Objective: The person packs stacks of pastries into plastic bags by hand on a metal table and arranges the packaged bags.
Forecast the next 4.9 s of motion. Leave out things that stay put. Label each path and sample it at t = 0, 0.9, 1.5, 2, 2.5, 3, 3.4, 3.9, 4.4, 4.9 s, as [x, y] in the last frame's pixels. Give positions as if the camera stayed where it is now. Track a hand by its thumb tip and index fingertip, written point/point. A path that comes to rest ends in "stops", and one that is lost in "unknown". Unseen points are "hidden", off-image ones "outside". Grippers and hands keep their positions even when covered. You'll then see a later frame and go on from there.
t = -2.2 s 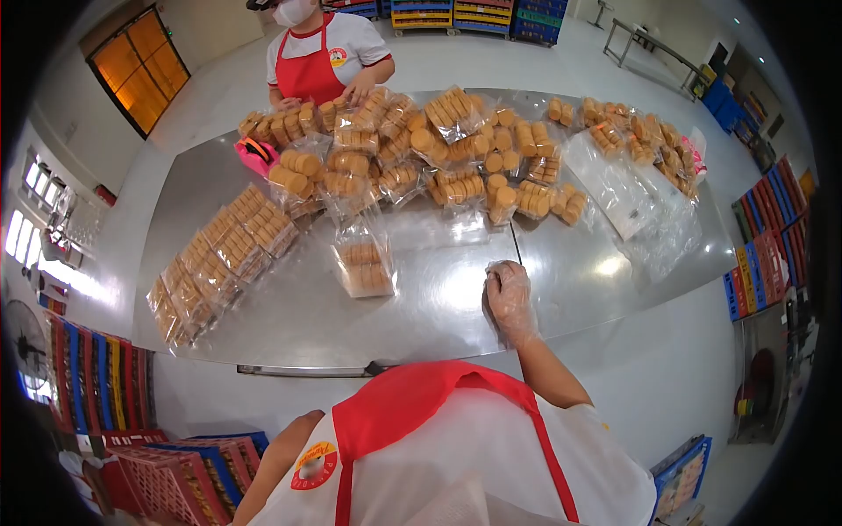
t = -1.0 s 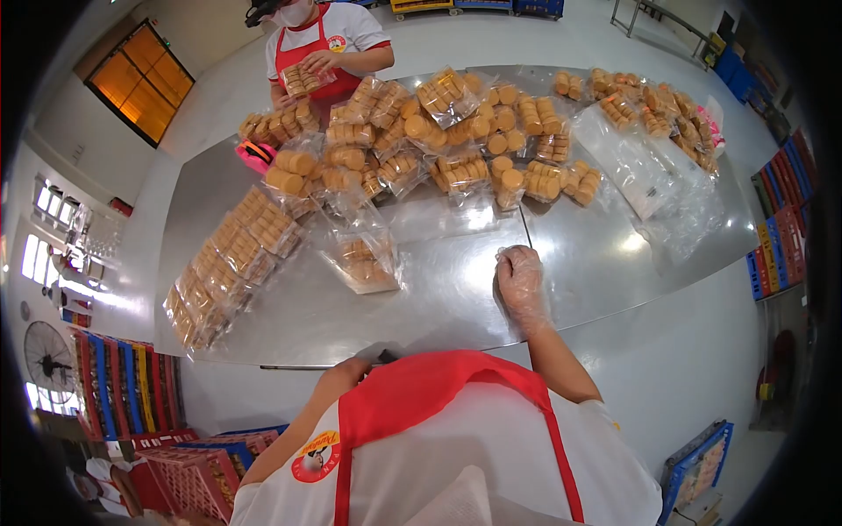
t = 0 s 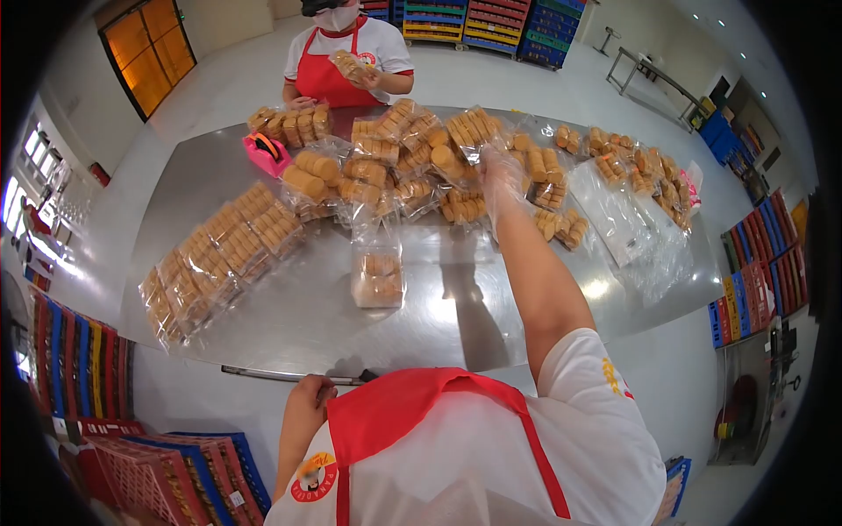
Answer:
small wrapped pack of round pastries: [475, 133] [428, 353] [411, 357] [411, 357] [411, 354] [411, 355] [417, 355] [413, 356] [444, 340] [466, 342]
left hand: [333, 392]/[328, 386] [434, 357]/[421, 307] [393, 328]/[390, 331] [394, 334]/[401, 332] [390, 343]/[399, 337] [393, 353]/[400, 339] [395, 339]/[402, 335] [397, 338]/[407, 338] [358, 297]/[360, 288] [354, 232]/[362, 224]
right hand: [483, 143]/[480, 152] [448, 291]/[439, 282] [421, 324]/[422, 328] [416, 329]/[415, 334] [421, 334]/[411, 334] [423, 340]/[413, 335] [432, 328]/[420, 329] [416, 373]/[409, 330] [450, 318]/[432, 313] [488, 321]/[460, 317]

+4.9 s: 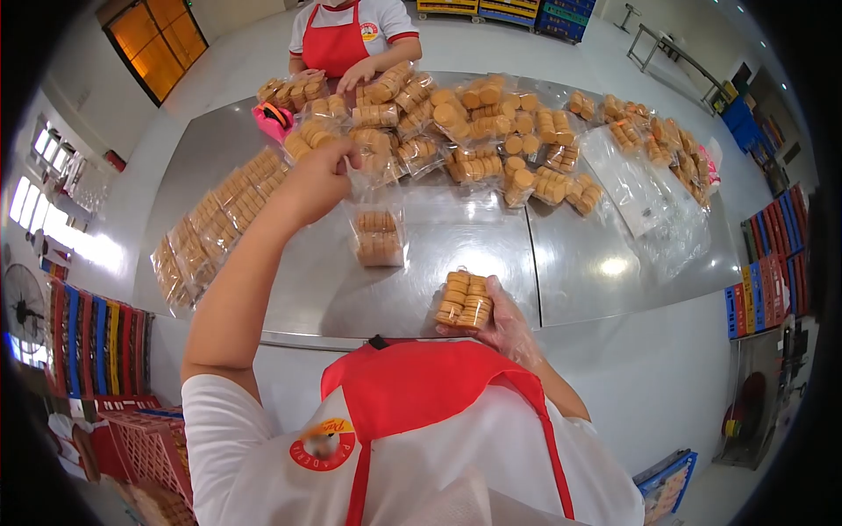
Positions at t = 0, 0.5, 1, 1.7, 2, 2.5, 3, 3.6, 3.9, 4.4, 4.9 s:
long clear plastic bag with pastries: [378, 226] [363, 228] [351, 235] [349, 247] [345, 249] [333, 249] [322, 249] [333, 237] stops
small wrapped pack of round pastries: [466, 301] [419, 163] [348, 180] [372, 230] [374, 231] [374, 245] [375, 256] stops
small wrapped pack of round pastries: [311, 138] [311, 138] [311, 138] [311, 138] [311, 138] [311, 138] [311, 138] [311, 138] [327, 135] [384, 272] [414, 316]
left hand: [345, 182]/[354, 174] [321, 208]/[342, 171] [325, 209]/[341, 165] [331, 218]/[350, 159] [326, 209]/[352, 164] [345, 263]/[370, 217] [411, 329]/[431, 314] [309, 174]/[295, 142] [324, 160]/[312, 107] [335, 263]/[405, 233] [384, 293]/[398, 285]
right hand: [488, 279]/[461, 275] [412, 190]/[421, 109] [361, 208]/[336, 170] [356, 238]/[351, 227] [356, 238]/[350, 230] [361, 271]/[342, 254] [374, 278]/[351, 255] [502, 259]/[495, 258] [500, 260]/[494, 258] [454, 249]/[442, 239] [432, 269]/[423, 271]

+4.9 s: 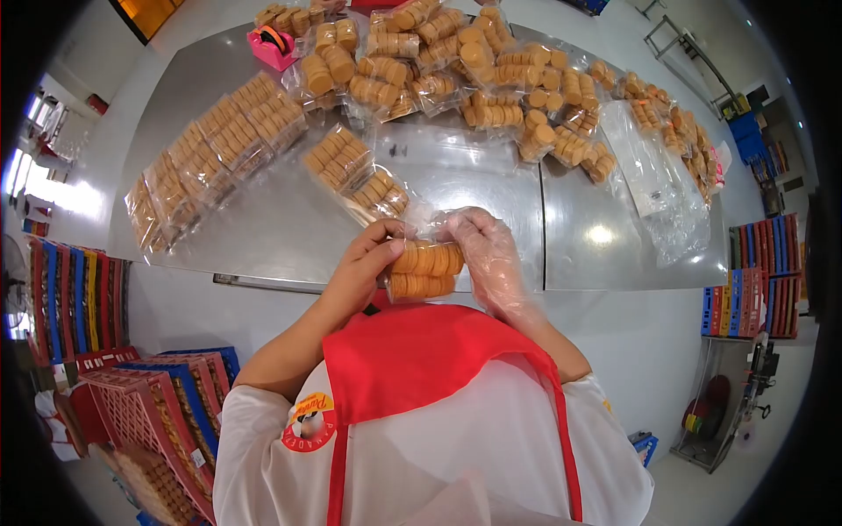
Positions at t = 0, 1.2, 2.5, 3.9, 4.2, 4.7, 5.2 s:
long clear plastic bag with pastries: [364, 183] [364, 183] [364, 183] [371, 186] [372, 188] [389, 190] [401, 202]
small wrapped pack of round pastries: [380, 199] [380, 199] [380, 199] [380, 199] [380, 199] [392, 200] [400, 211]
small wrapped pack of round pastries: [424, 268] [427, 286] [429, 298] [477, 286] [457, 274] [450, 213] [437, 226]
left hand: [396, 242]/[410, 232] [409, 255]/[417, 251] [405, 293]/[416, 278] [427, 260]/[431, 243] [424, 260]/[427, 236] [446, 258]/[446, 237] [466, 274]/[472, 232]
right hand: [454, 218]/[441, 220] [435, 249]/[426, 249] [452, 288]/[436, 277] [487, 285]/[466, 266] [452, 259]/[434, 253] [450, 233]/[440, 220] [436, 234]/[433, 221]

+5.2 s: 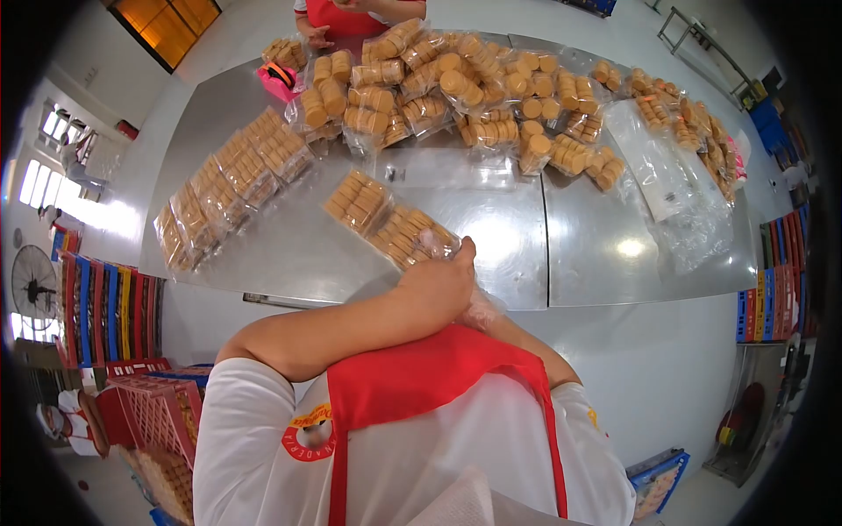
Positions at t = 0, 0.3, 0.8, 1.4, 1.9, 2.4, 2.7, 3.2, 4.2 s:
long clear plastic bag with pastries: [389, 225] [388, 223] [374, 220] [362, 221] [310, 237] [241, 229] [148, 237] [160, 229] [175, 222]
small wrapped pack of round pastries: [397, 233] [396, 230] [374, 216] [373, 216] [328, 231] [247, 223] [145, 232] [159, 224] [174, 220]
small wrapped pack of round pastries: [432, 246] [423, 246] [392, 236] [389, 237] [320, 261] [234, 259] [140, 256] [151, 249] [177, 243]
left hand: [453, 292]/[458, 251] [446, 294]/[455, 259] [445, 298]/[453, 271] [357, 278]/[363, 265] [315, 236]/[343, 226] [205, 245]/[228, 232] [116, 248]/[127, 233] [131, 238]/[141, 235] [143, 242]/[162, 232]
right hand: [428, 254]/[428, 241] [444, 277]/[438, 257] [417, 269]/[416, 251] [404, 273]/[402, 281] [298, 312]/[310, 323] [390, 225]/[393, 235] [368, 232]/[378, 238] [376, 222]/[385, 229] [381, 226]/[390, 232]

